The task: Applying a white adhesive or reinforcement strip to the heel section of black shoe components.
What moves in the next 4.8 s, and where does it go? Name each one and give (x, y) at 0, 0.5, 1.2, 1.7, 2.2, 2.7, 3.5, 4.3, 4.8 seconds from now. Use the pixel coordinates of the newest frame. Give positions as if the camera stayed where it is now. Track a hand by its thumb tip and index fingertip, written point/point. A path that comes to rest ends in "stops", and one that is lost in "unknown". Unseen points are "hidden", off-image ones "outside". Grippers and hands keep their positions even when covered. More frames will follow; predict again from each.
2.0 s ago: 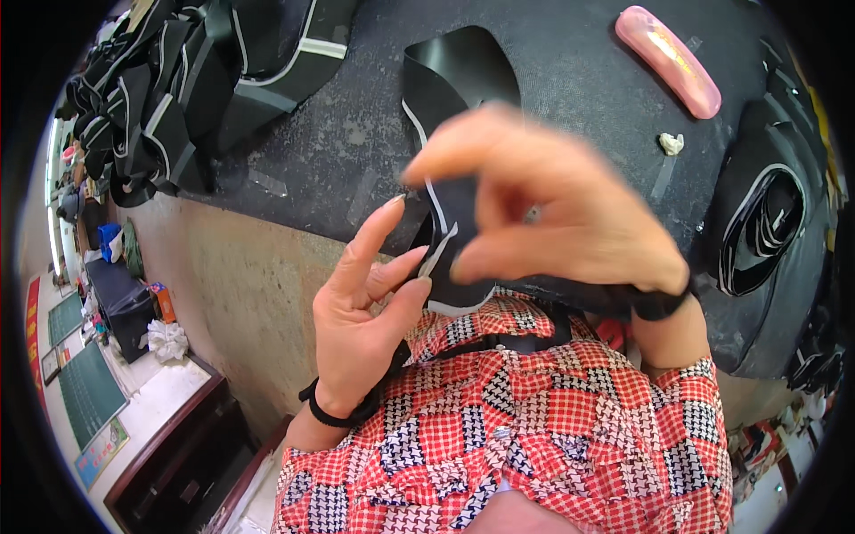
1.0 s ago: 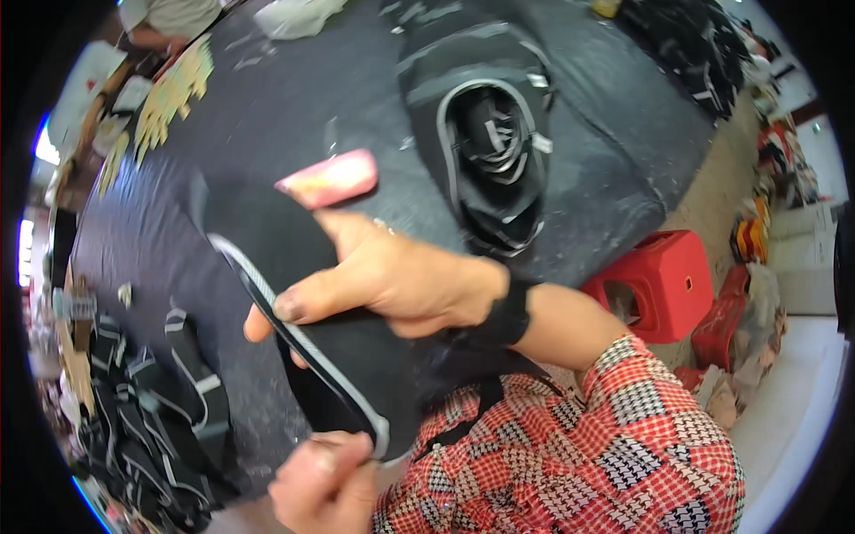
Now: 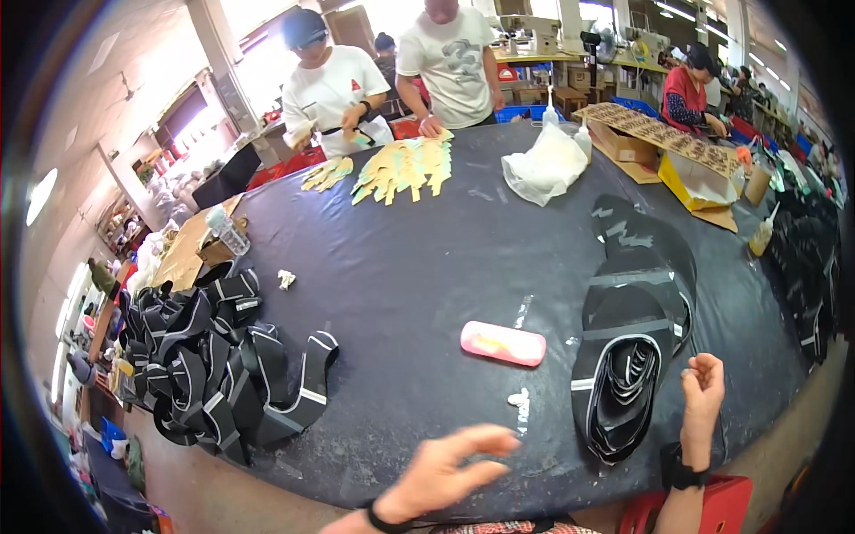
black shoe upper with white trim: (301, 407) (301, 407) (320, 394) (363, 428) (408, 426) (406, 445) (390, 429) (412, 414) (410, 426)
left hand: (501, 469)/(509, 436) (172, 496)/(157, 474) (336, 392)/(312, 373) (364, 446)/(372, 423) (421, 456)/(426, 443) (410, 483)/(414, 455) (419, 474)/(414, 439) (430, 473)/(423, 424) (397, 426)/(395, 388)

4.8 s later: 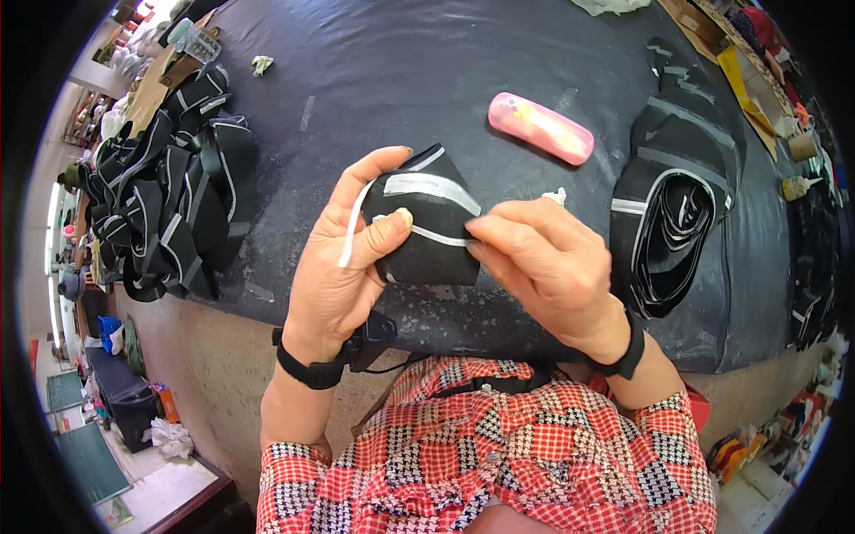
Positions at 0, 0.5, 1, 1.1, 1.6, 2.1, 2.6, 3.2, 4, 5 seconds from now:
black shoe upper with white trim: (425, 214) (450, 228) (438, 236) (438, 234) (428, 252) (396, 256) (398, 261) (413, 256) (400, 238) (417, 251)
left hand: (406, 213)/(402, 154) (455, 248)/(445, 183) (445, 269)/(430, 182) (449, 281)/(430, 179) (415, 327)/(410, 235) (391, 339)/(367, 262) (389, 339)/(372, 259) (399, 343)/(393, 279) (395, 302)/(383, 245) (416, 337)/(420, 331)
right hand: (488, 256)/(483, 226) (500, 263)/(508, 258) (492, 279)/(497, 273) (491, 277)/(497, 272) (472, 257)/(466, 270) (403, 289)/(398, 299) (395, 329)/(393, 303) (403, 309)/(406, 305) (411, 344)/(401, 325) (432, 295)/(429, 293)

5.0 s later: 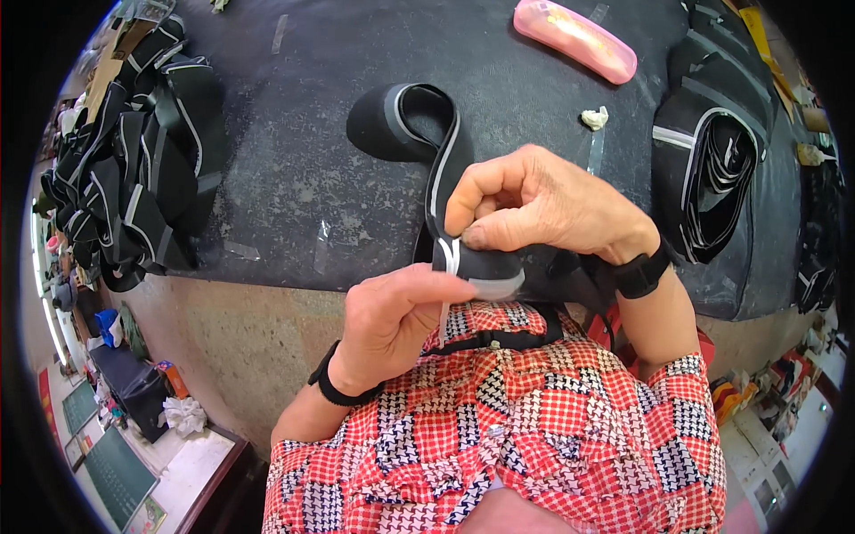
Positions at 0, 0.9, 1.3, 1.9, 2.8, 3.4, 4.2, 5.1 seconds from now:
black shoe upper with white trim: (448, 180) (471, 167) (496, 176) (480, 159) (404, 180) (411, 171) (405, 161) (430, 129)
left hand: (455, 298)/(459, 288) (496, 247)/(509, 218) (501, 229)/(526, 233) (489, 213)/(499, 217) (377, 291)/(380, 280) (379, 275)/(385, 264) (375, 292)/(376, 277) (414, 200)/(426, 176)
right hand: (472, 238)/(464, 235) (526, 211)/(532, 208) (548, 187)/(552, 184) (523, 278)/(527, 258) (423, 243)/(410, 234) (422, 226)/(403, 213) (399, 207)/(397, 196) (470, 247)/(463, 211)

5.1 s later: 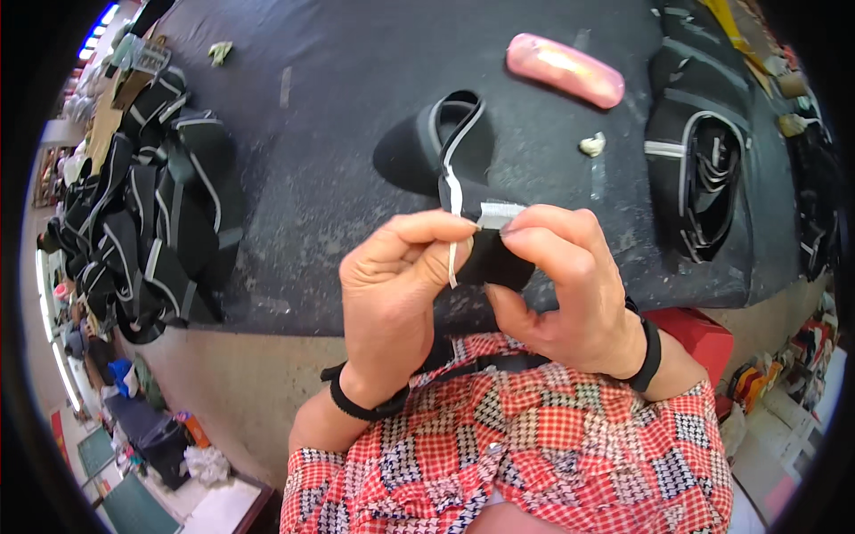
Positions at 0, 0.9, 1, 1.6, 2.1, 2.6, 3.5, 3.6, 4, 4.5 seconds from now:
black shoe upper with white trim: (461, 180) (559, 163) (556, 159) (559, 158) (510, 203) (489, 210) (471, 228) (473, 233) (525, 222) (723, 195)
left hand: (454, 245)/(462, 222) (548, 231)/(543, 166) (545, 227)/(542, 166) (548, 219)/(517, 136) (489, 316)/(480, 257) (503, 311)/(494, 271) (453, 298)/(455, 291) (441, 301)/(444, 298) (503, 317)/(477, 303) (665, 305)/(681, 289)
right hand: (504, 280)/(502, 251) (567, 267)/(587, 243) (562, 268)/(579, 242) (563, 340)/(555, 329) (519, 227)/(500, 200) (502, 258)/(504, 260) (468, 251)/(470, 251) (502, 199)/(510, 198) (546, 152)/(508, 120) (724, 241)/(721, 224)

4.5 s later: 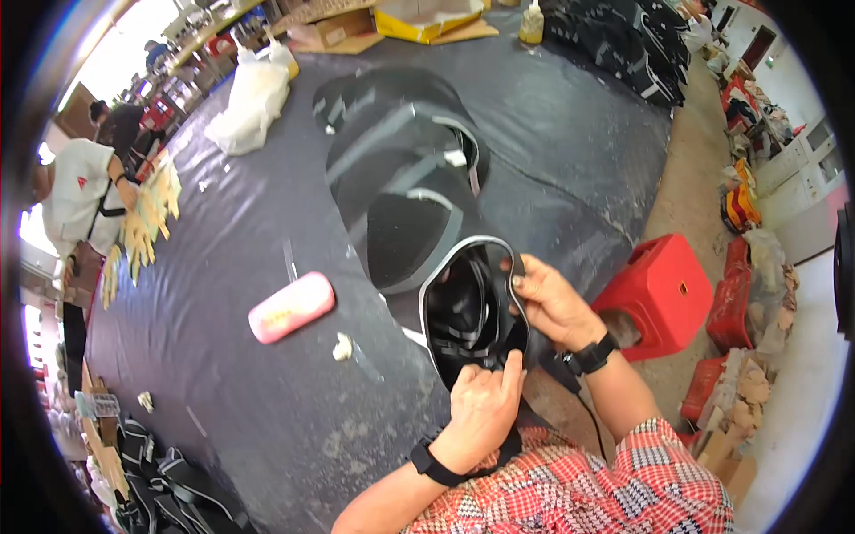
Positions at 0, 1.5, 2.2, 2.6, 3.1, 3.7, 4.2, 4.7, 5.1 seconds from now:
black shoe upper with white trim: (448, 274) (399, 247) stops
black shoe upper with white trim: (200, 486) (200, 486) (212, 490) (262, 494) (241, 489) (246, 508) (258, 500) (267, 504) (255, 515)
left hand: (520, 377)/(517, 355) outside (233, 496)/(211, 466) (297, 532)/(277, 493) (240, 514)/(232, 489) (240, 514)/(242, 496) (320, 522)/(300, 495) (315, 528)/(310, 514) (307, 529)/(298, 517)
right hand: (514, 278)/(504, 261) (269, 492)/(265, 486) (233, 455)/(230, 457) (270, 473)/(263, 444) (248, 470)/(248, 448) (287, 511)/(269, 507) (278, 507)/(288, 507) (281, 490)/(288, 493) (281, 530)/(289, 532)

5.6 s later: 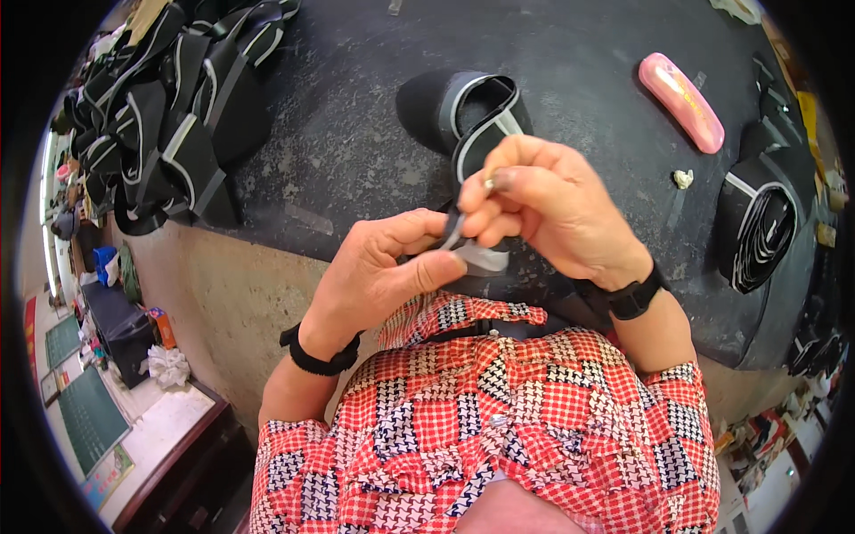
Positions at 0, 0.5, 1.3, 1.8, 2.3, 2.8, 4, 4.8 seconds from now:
black shoe upper with white trim: (474, 160) (459, 152) (459, 179) (485, 102) (470, 32) (473, 26) (477, 53) (475, 39)
left hand: (464, 257)/(468, 245) (404, 239)/(415, 208) (445, 293)/(446, 220) (514, 177)/(445, 89) (513, 132)/(444, 55) (539, 146)/(503, 88) (516, 146)/(508, 115) (516, 127)/(505, 89)
right hand: (504, 167)/(486, 178) (498, 204)/(493, 182) (508, 252)/(515, 239) (529, 193)/(537, 201) (517, 197)/(532, 197) (643, 99)/(621, 117) (565, 142)/(570, 112) (556, 139)/(528, 156)

